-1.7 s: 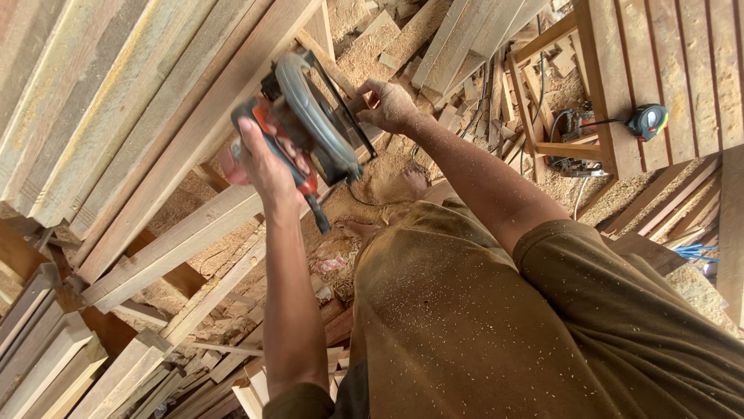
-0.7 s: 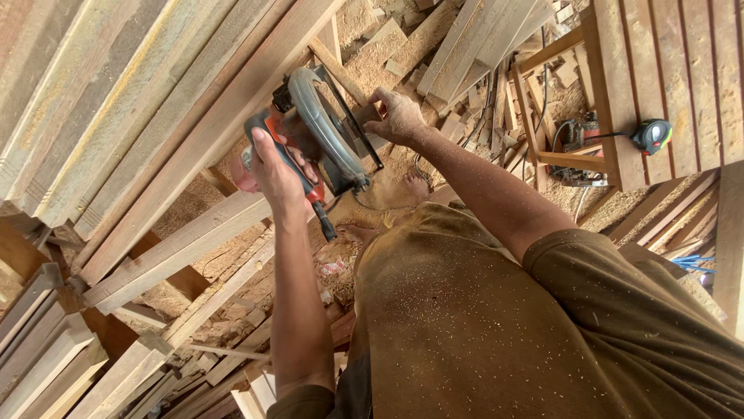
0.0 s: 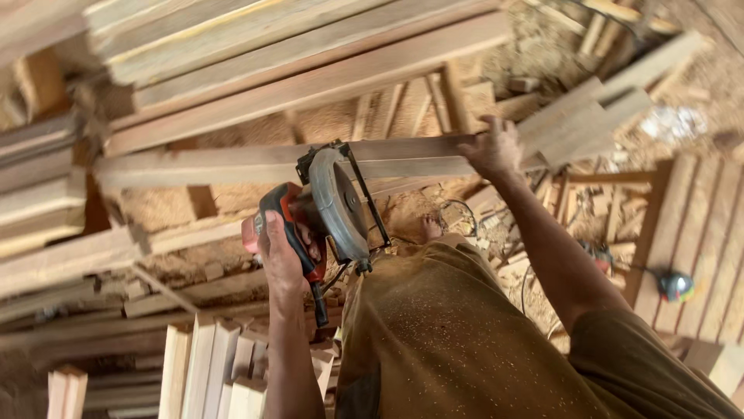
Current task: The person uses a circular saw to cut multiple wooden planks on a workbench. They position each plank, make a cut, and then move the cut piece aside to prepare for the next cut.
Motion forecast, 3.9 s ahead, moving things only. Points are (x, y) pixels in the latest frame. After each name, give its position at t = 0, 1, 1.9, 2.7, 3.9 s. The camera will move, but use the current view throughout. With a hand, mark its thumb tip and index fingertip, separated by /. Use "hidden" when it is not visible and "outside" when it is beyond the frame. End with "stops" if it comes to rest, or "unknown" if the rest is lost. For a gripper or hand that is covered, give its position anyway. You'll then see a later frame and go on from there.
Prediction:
red and grey circular saw: (317, 219) (201, 310) (210, 306) (192, 297) (227, 250)
long greyish rebated wooden plank: (291, 163) (304, 155) (514, 34) (452, 122) (423, 145)
left hand: (267, 212)/(283, 196) (157, 333)/(177, 311) (151, 332)/(183, 311) (128, 327)/(160, 293) (184, 249)/(215, 230)
right hand: (459, 148)/(481, 118) (272, 173)/(296, 145) outside (385, 154)/(402, 136) (305, 205)/(304, 177)

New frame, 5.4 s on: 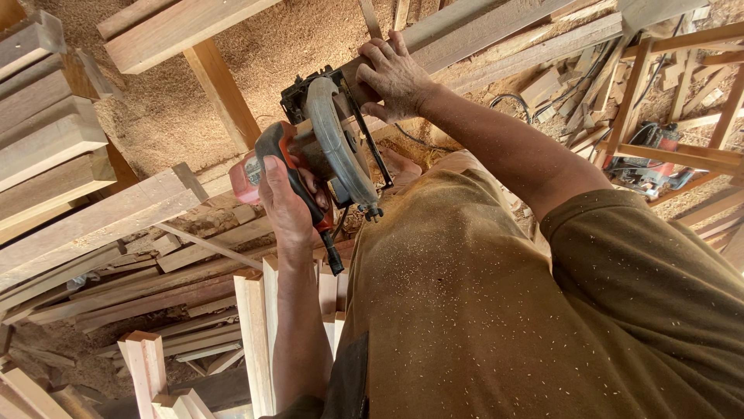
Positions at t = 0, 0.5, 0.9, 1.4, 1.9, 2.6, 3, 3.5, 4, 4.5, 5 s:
red and grey circular saw: (312, 154) (311, 152) (308, 149) (308, 147) (306, 145) (293, 124) (277, 118) (310, 168) (293, 135) (280, 119) (263, 212)
long greyish rebated wooden plank: (517, 9) (516, 10) (518, 11) (516, 15) (517, 18) (515, 17) (513, 8) (514, 3) (516, 9) outside outside
left hand: (265, 161)/(297, 154) (265, 159)/(297, 146) (264, 156)/(289, 135) (264, 154)/(284, 129) (262, 152)/(283, 126) (242, 126)/(277, 125) (222, 119)/(260, 122) (262, 175)/(272, 142) (241, 132)/(260, 112) (227, 122)/(256, 109) (213, 237)/(226, 199)
right hand: (366, 111)/(363, 77) (365, 112)/(365, 78) (366, 114)/(366, 79) (368, 116)/(367, 83) (369, 120)/(368, 87) (365, 120)/(366, 88) (362, 114)/(361, 82) (365, 116)/(363, 81) (367, 118)/(367, 85) (395, 109)/(380, 51) (450, 57)/(440, 4)

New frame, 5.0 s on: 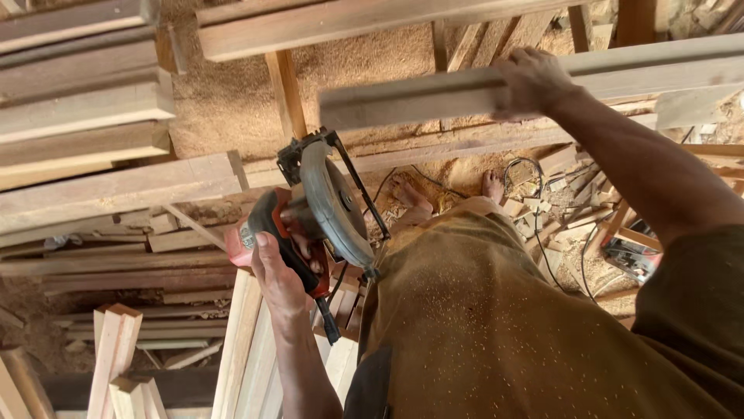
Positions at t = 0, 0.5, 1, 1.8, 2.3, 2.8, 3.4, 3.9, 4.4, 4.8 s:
red and grey circular saw: (305, 218) (324, 213) (443, 200) (593, 181) (607, 170) (609, 168) (610, 163) (614, 155) (633, 143) (655, 123)
long greyish rebated wooden plank: (558, 81) (449, 99) (396, 106) (444, 113) (454, 115) (456, 114) (452, 115) (456, 115) (467, 115) (465, 116)
left hand: (257, 231)/(271, 197) (272, 233)/(285, 198) (404, 210)/(405, 180) (579, 168)/(574, 173) (593, 159)/(581, 165) (596, 156)/(581, 166) (596, 151)/(583, 162) (602, 140)/(588, 154) (621, 126)/(604, 142) (652, 94)/(626, 117)
right hand: (493, 118)/(495, 71) (537, 68)/(582, 31) (640, 112)/(634, 118) (591, 143)/(602, 117) (582, 142)/(595, 114) (583, 144)/(596, 115) (582, 145)/(595, 117) (586, 148)/(598, 121) (596, 147)/(608, 121) (599, 147)/(612, 119)

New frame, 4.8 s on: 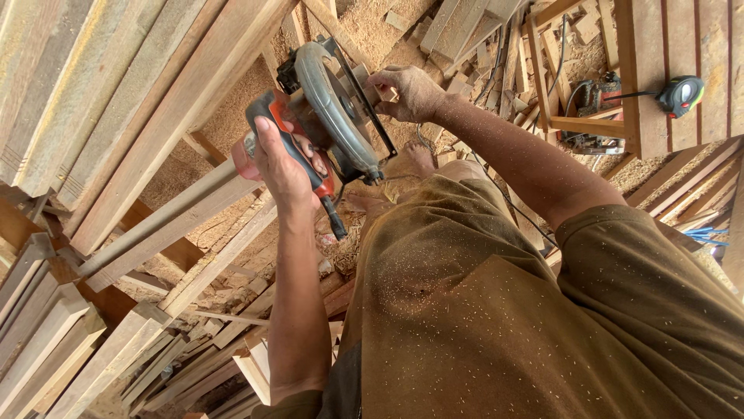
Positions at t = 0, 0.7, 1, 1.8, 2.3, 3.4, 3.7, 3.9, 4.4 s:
red and grey circular saw: (308, 119) (327, 170) (312, 150) (270, 161) (195, 301) (181, 359) (187, 338) (192, 321) (186, 302)
long greyish rebated wooden plank: (227, 184) (229, 184) (225, 183) (203, 194) (184, 198) (205, 171) (164, 61) outside outside
left hand: (254, 122)/(288, 128) (283, 184)/(311, 177) (266, 158)/(297, 159) (202, 178)/(240, 162) (139, 342)/(161, 306) (153, 407)/(170, 375) (152, 392)/(168, 357) (159, 374)/(177, 342) (152, 354)/(169, 323)
right hand: (377, 110)/(369, 80) (369, 110)/(364, 87) (369, 114)/(364, 88) (371, 109)/(371, 82) (302, 146)/(281, 97) (199, 161)/(234, 147) (157, 67)/(203, 46) outside (133, 11)/outside

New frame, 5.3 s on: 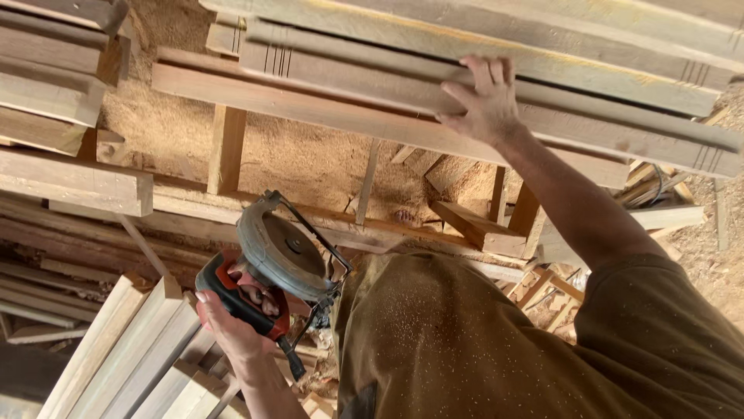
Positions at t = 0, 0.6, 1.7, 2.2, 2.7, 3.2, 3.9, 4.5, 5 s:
red and grey circular saw: (270, 268) (275, 269) (253, 289) (240, 288) (293, 275) (299, 273) (301, 266) (302, 263) (302, 258)
long greyish rebated wooden plank: (488, 102) (276, 105) stops
long reddish rebated wooden plank: (389, 122) (389, 122) (384, 180) (344, 208) (361, 223) stops
left hand: (199, 288)/(232, 264) (207, 291)/(232, 252) (188, 303)/(215, 265) (201, 285)/(233, 260) (260, 267)/(283, 267) (265, 266)/(286, 265) (266, 258)/(285, 261) (266, 253)/(284, 259) (266, 249)/(285, 254)
right hand: (445, 118)/(447, 87) (421, 150)/(419, 111) (421, 213)/(426, 168) (363, 232)/(376, 193) (358, 229)/(373, 206) (358, 229)/(373, 210) (357, 231)/(372, 211) stops

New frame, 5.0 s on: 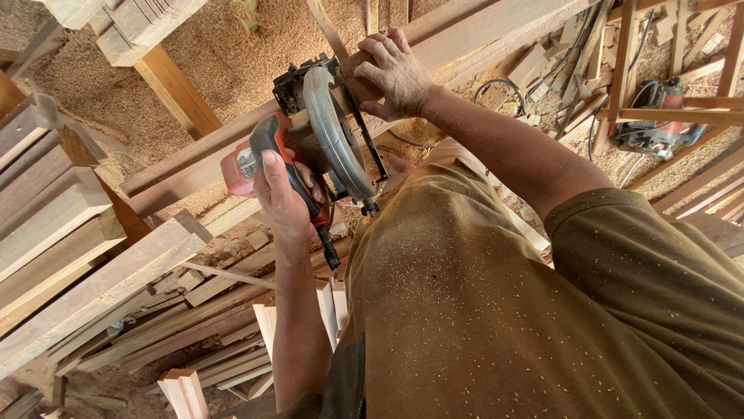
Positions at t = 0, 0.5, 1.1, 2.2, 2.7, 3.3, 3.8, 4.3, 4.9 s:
red and grey circular saw: (307, 143) (305, 139) (301, 133) (294, 104) (294, 134) (298, 134) (290, 120) (285, 177) (448, 120)
long reddish rebated wooden plank: (348, 84) (348, 84) (349, 84) (359, 87) (355, 82) (355, 82) (355, 105) (330, 104) (314, 119)
left hand: (262, 156)/(290, 154) (260, 152)/(290, 151) (256, 143)/(285, 139) (235, 100)/(267, 109) (243, 143)/(273, 137) (250, 143)/(279, 146) (245, 69)/(270, 86) (208, 180)/(239, 161) (398, 126)/(400, 99)
right hand: (364, 108)/(355, 72) (364, 110)/(356, 72) (364, 111)/(358, 74) (367, 109)/(361, 75) (364, 110)/(355, 73) (362, 111)/(353, 76) (353, 138)/(349, 104) outside (480, 26)/(483, 13)

